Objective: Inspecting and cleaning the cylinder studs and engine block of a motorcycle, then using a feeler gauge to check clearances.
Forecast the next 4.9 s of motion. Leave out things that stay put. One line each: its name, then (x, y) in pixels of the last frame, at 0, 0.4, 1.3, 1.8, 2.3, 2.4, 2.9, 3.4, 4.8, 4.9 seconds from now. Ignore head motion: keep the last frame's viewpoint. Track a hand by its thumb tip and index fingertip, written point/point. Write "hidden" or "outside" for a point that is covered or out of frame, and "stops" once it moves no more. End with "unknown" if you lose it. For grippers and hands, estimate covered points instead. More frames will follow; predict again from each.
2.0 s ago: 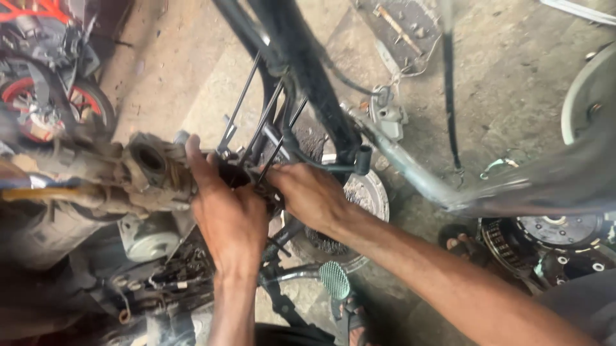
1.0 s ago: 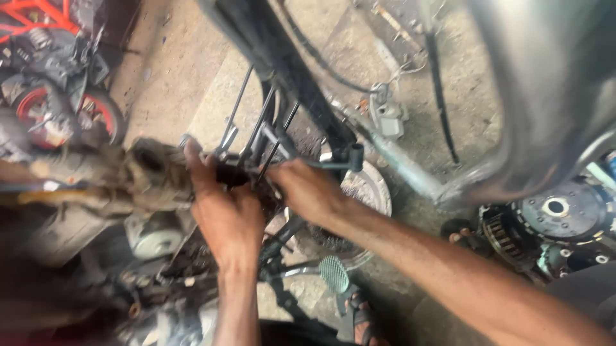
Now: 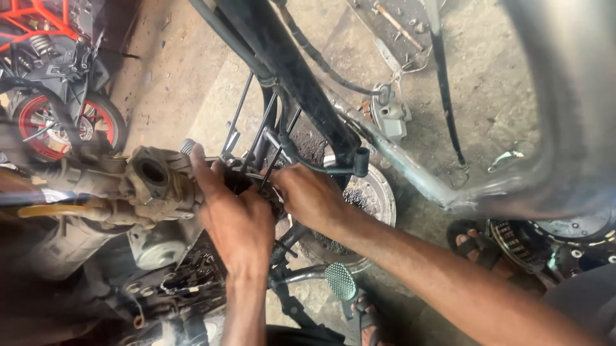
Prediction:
left hand: (237, 196)/(187, 149) (236, 196)/(188, 146) (238, 193)/(187, 147) (236, 194)/(189, 145) (236, 195)/(194, 146) (236, 196)/(190, 146) (241, 194)/(200, 147) (232, 195)/(196, 148) stops
right hand: (292, 188)/(271, 185) (294, 193)/(273, 183) (291, 185)/(275, 181) (292, 188)/(277, 187) (288, 188)/(279, 192) (292, 187)/(282, 191) (294, 186)/(279, 185) (290, 190)/(285, 193) (279, 190)/(276, 174) (285, 192)/(277, 173)

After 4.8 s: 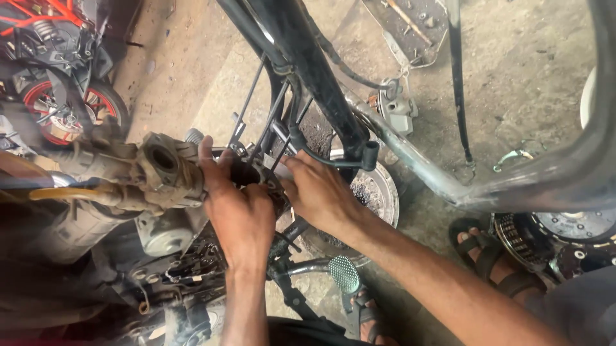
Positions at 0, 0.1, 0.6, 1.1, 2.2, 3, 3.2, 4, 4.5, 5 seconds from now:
flat metal scraper tool with ring end: (279, 170) (278, 170) (272, 169) (272, 167) (266, 166) (272, 170) (267, 166) (260, 174) (261, 174) (267, 177)
left hand: (245, 188)/(201, 137) (244, 188)/(201, 136) (245, 186)/(205, 135) (246, 187)/(205, 135) (245, 182)/(199, 136) (244, 190)/(197, 141) (242, 186)/(190, 137) (232, 186)/(182, 139) (246, 201)/(212, 146) (236, 197)/(202, 138)
right hand: (288, 182)/(284, 166) (293, 185)/(285, 165) (306, 181)/(280, 170) (305, 181)/(278, 172) (297, 183)/(279, 178) (294, 184)/(279, 172) (291, 180)/(276, 169) (289, 181)/(278, 174) (274, 179)/(275, 182) (298, 183)/(281, 185)

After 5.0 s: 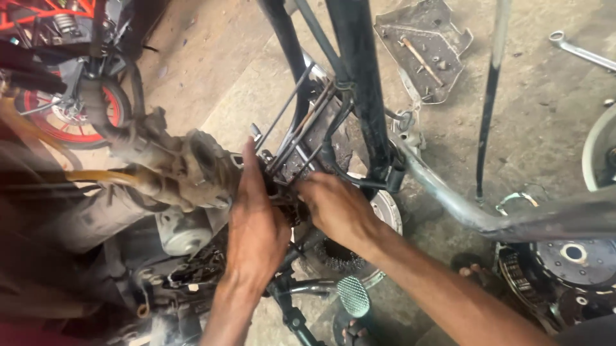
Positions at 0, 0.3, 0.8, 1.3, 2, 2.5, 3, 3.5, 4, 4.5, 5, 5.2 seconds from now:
flat metal scraper tool with ring end: (289, 185) (287, 180) hidden hidden (289, 183) (289, 228) (271, 189) (279, 179) (273, 175) (278, 187) (285, 215) (284, 216)
left hand: (263, 201)/(242, 139) (263, 198)/(245, 137) (263, 205)/(242, 144) (270, 201)/(239, 143) (259, 201)/(235, 140) (250, 276)/(255, 244) (253, 275)/(259, 244) (260, 273)/(262, 240) (261, 263)/(264, 234) (258, 254)/(255, 227) (247, 251)/(273, 266) (241, 250)/(262, 268)
right hand: (319, 195)/(301, 195) (316, 195)/(299, 193) (319, 200)/(302, 194) (319, 197)/(301, 192) (318, 195)/(299, 180) (302, 235)/(296, 221) (279, 198)/(270, 181) (276, 185)/(273, 166) (269, 175)/(262, 165) (278, 193)/(270, 185) (288, 222)/(276, 203) (275, 228)/(265, 221)

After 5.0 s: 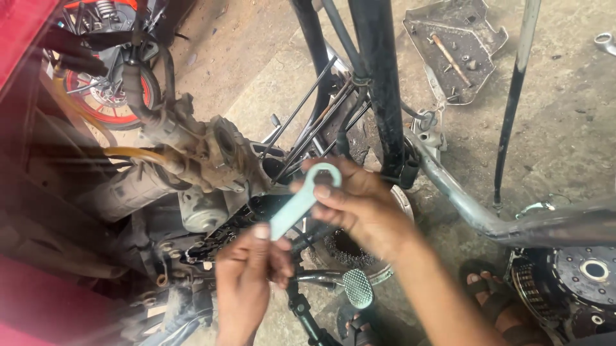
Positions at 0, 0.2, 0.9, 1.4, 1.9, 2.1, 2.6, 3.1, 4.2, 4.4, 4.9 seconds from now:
flat metal scraper tool with ring end: (303, 200) (301, 202) (302, 181) (278, 160) (275, 165) (276, 170) (272, 166) (273, 167) stops
left hand: (264, 232)/(287, 249) (258, 231)/(276, 251) (237, 235)/(246, 235) (186, 265)/(189, 252) (191, 257)/(191, 244) (199, 254)/(198, 243) (275, 252)/(272, 220) (271, 231)/(278, 267) (275, 227)/(286, 247) stops
right hand: (306, 207)/(295, 187) (292, 213)/(282, 206) (293, 184)/(292, 168) (265, 161)/(262, 154) (262, 165)/(258, 156) (262, 172)/(258, 159) (258, 173)/(252, 159) (255, 169)/(250, 155) (265, 176)/(257, 162) (271, 174)/(260, 160) (260, 175)/(253, 159)

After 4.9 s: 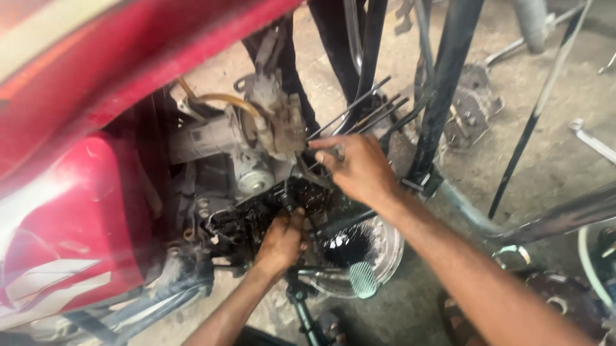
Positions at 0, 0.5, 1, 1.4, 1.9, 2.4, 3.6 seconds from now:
flat metal scraper tool with ring end: (327, 154) (319, 160) (323, 152) (315, 148) stops
left hand: (300, 210)/(302, 230) (300, 207)/(301, 224) (298, 241)/(292, 240) (281, 204)/(290, 217) (251, 233)/(249, 239) (221, 224)/(206, 227) (217, 222)/(215, 228)

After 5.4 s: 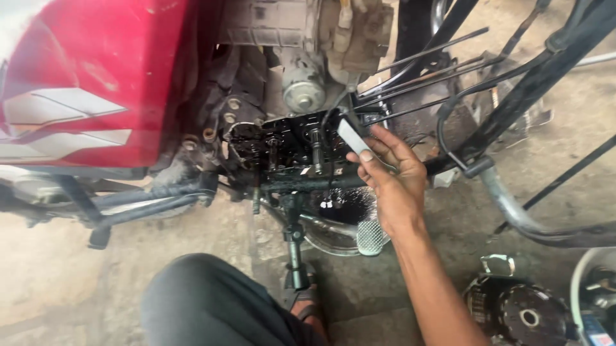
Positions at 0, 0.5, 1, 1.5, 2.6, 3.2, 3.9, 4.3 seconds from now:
flat metal scraper tool with ring end: (356, 142) (354, 151) (351, 146) (346, 149) (394, 161) (420, 130) (392, 111) (383, 109)
right hand: (363, 152)/(371, 128) (350, 165)/(348, 153) (349, 158)/(348, 144) (346, 159)/(346, 146) (399, 168)/(388, 151) (419, 133)/(424, 123) (399, 112)/(396, 122) (384, 106)/(380, 115)

